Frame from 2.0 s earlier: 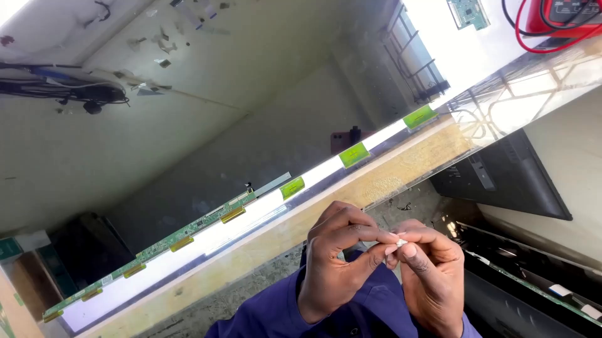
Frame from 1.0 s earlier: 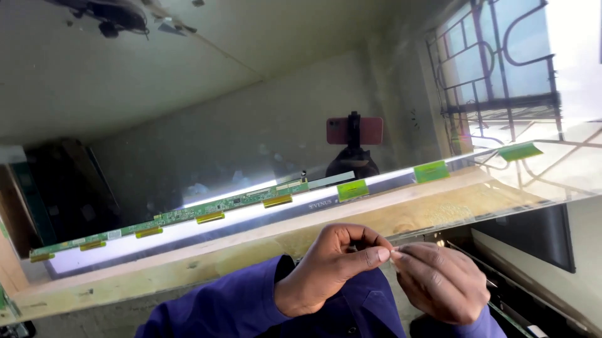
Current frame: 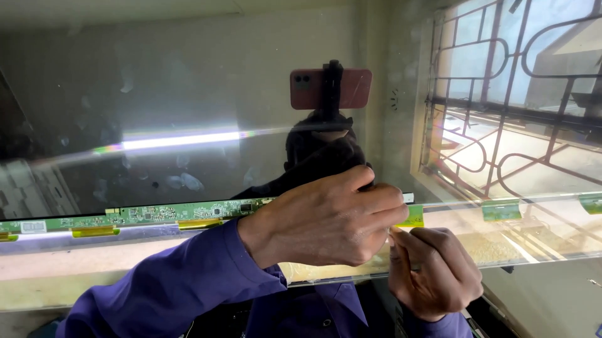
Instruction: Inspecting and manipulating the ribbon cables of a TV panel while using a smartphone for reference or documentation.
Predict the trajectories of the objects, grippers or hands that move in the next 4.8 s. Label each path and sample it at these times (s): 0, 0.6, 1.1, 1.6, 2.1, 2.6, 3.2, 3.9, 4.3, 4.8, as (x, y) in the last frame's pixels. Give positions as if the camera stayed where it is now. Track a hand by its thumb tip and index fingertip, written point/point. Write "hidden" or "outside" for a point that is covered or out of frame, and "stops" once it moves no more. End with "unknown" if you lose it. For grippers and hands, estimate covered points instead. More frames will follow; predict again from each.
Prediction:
small white cotton wad: (389, 238) (391, 228) (395, 241) (402, 226) (400, 230) (396, 227) (408, 224) (413, 225) (418, 231) (432, 234)
left hand: (384, 211)/(349, 237) (389, 210)/(348, 234) (389, 206)/(350, 232) (395, 209)/(357, 228) (395, 210)/(353, 231) (399, 213)/(356, 226) (395, 211)/(362, 222) (400, 211)/(367, 223) (402, 214)/(367, 226) (401, 209)/(375, 221)
right hand: (398, 229)/(397, 231) (399, 231)/(393, 232) (405, 243)/(404, 245) (408, 229)/(404, 226) (412, 239)/(407, 234) (409, 229)/(400, 227) (417, 227)/(411, 226) (422, 230)/(419, 231) (428, 229)/(426, 244) (436, 229)/(438, 239)

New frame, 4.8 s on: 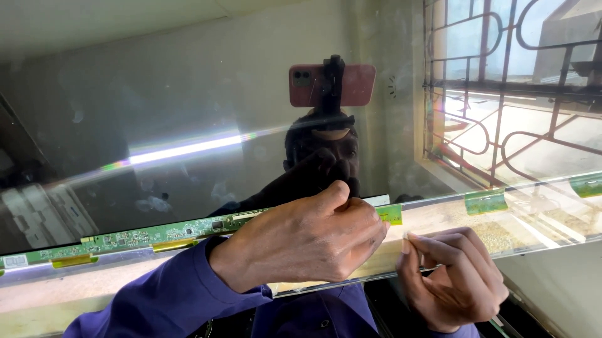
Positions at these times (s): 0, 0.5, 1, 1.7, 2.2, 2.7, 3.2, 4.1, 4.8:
small white cotton wad: (406, 236) (399, 225) (404, 227) (407, 235) (398, 227) (396, 227) (396, 233) (397, 225) (409, 238)
left hand: (368, 214)/(344, 229) (376, 219)/(349, 226) (376, 223)/(364, 222) (383, 228)/(373, 226) (385, 230)/(356, 235) (384, 227)/(350, 236) (381, 227)/(353, 234) (383, 228)/(359, 230) (378, 224)/(384, 225)
right hand: (409, 230)/(412, 241) (404, 220)/(406, 237) (406, 228)/(410, 236) (413, 233)/(424, 262) (402, 230)/(401, 231) (398, 228)/(399, 240) (398, 232)/(403, 244) (398, 227)/(405, 237) (414, 234)/(415, 249)

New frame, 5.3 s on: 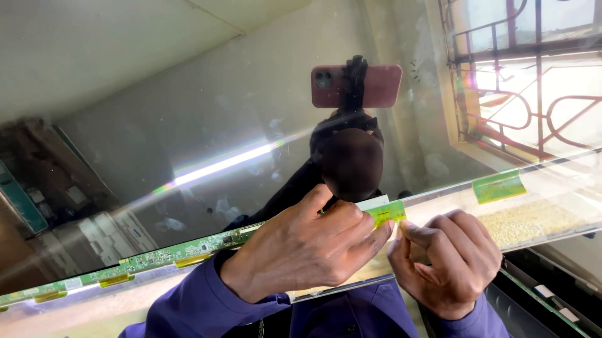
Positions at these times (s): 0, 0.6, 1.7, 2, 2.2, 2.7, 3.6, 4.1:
small white cotton wad: (401, 223) (403, 218) (406, 238) (384, 223) (387, 231) (380, 224) (372, 234) (369, 237)
left hand: (368, 222)/(384, 219) (373, 223)/(379, 221) (374, 228)/(354, 233) (372, 232)/(339, 242) (365, 230)/(332, 252) (364, 228)/(331, 249) (344, 225)/(319, 250) (346, 222)/(317, 252)
right hand: (406, 220)/(408, 236) (405, 220)/(411, 231) (410, 232)/(415, 246) (388, 224)/(393, 231) (394, 229)/(396, 244) (380, 226)/(388, 237) (376, 239)/(380, 237) (367, 238)/(378, 245)

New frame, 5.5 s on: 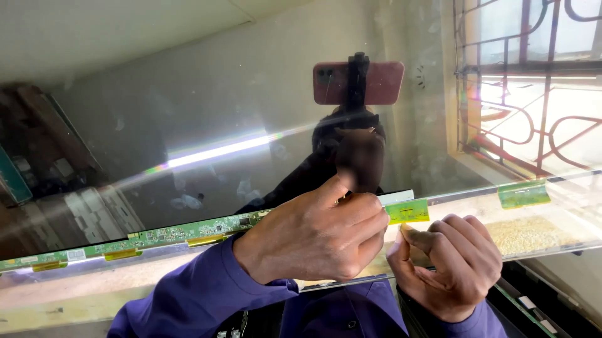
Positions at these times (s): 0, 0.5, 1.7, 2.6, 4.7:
small white cotton wad: (402, 226) (400, 240) (406, 230) outside hidden
left hand: (374, 212)/(345, 239) (381, 219)/(349, 236) (379, 215)/(355, 230) (361, 243)/(385, 235) unknown
right hand: (402, 228)/(411, 243) (401, 236)/(408, 249) (410, 228)/(415, 242) outside unknown

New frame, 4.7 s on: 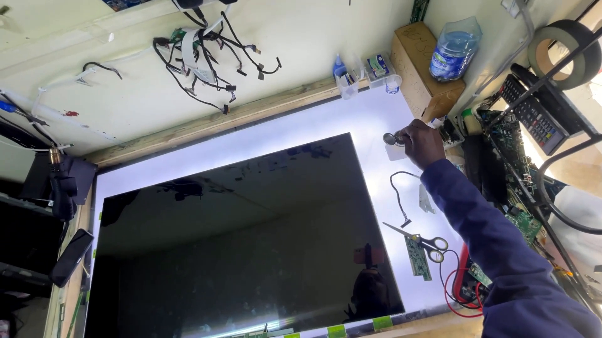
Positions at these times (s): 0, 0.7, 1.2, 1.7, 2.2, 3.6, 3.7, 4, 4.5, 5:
small white cotton wad: hidden hidden (435, 212) outside (285, 334) (289, 333) (290, 335) stops
right hand: (401, 137)/(400, 135) (403, 137)/(402, 135) (437, 209)/(442, 210) outside (286, 334)/(287, 334) (291, 328)/outside (293, 332)/outside (293, 330)/outside (292, 335)/outside (294, 333)/outside

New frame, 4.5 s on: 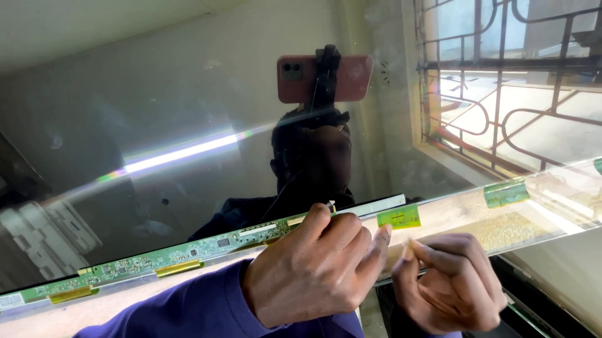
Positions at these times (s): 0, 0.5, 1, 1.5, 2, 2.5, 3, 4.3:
small white cotton wad: (409, 240) (409, 233) (403, 225) (412, 234) (420, 227) (420, 232) (422, 225) (421, 231)
left hand: (378, 241)/(385, 229) (383, 244)/(391, 229) (380, 243)/(391, 229) (393, 242)/(403, 232) (391, 243)/(416, 229) (395, 245)/(418, 230) (389, 244)/(416, 230) (391, 240)/(416, 229)
right hand: (416, 237)/(413, 249) (411, 227)/(415, 250) (405, 222)/(411, 240) (418, 232)/(420, 251) (424, 226)/(425, 238) (428, 228)/(427, 247) (428, 223)/(427, 239) (428, 228)/(426, 248)

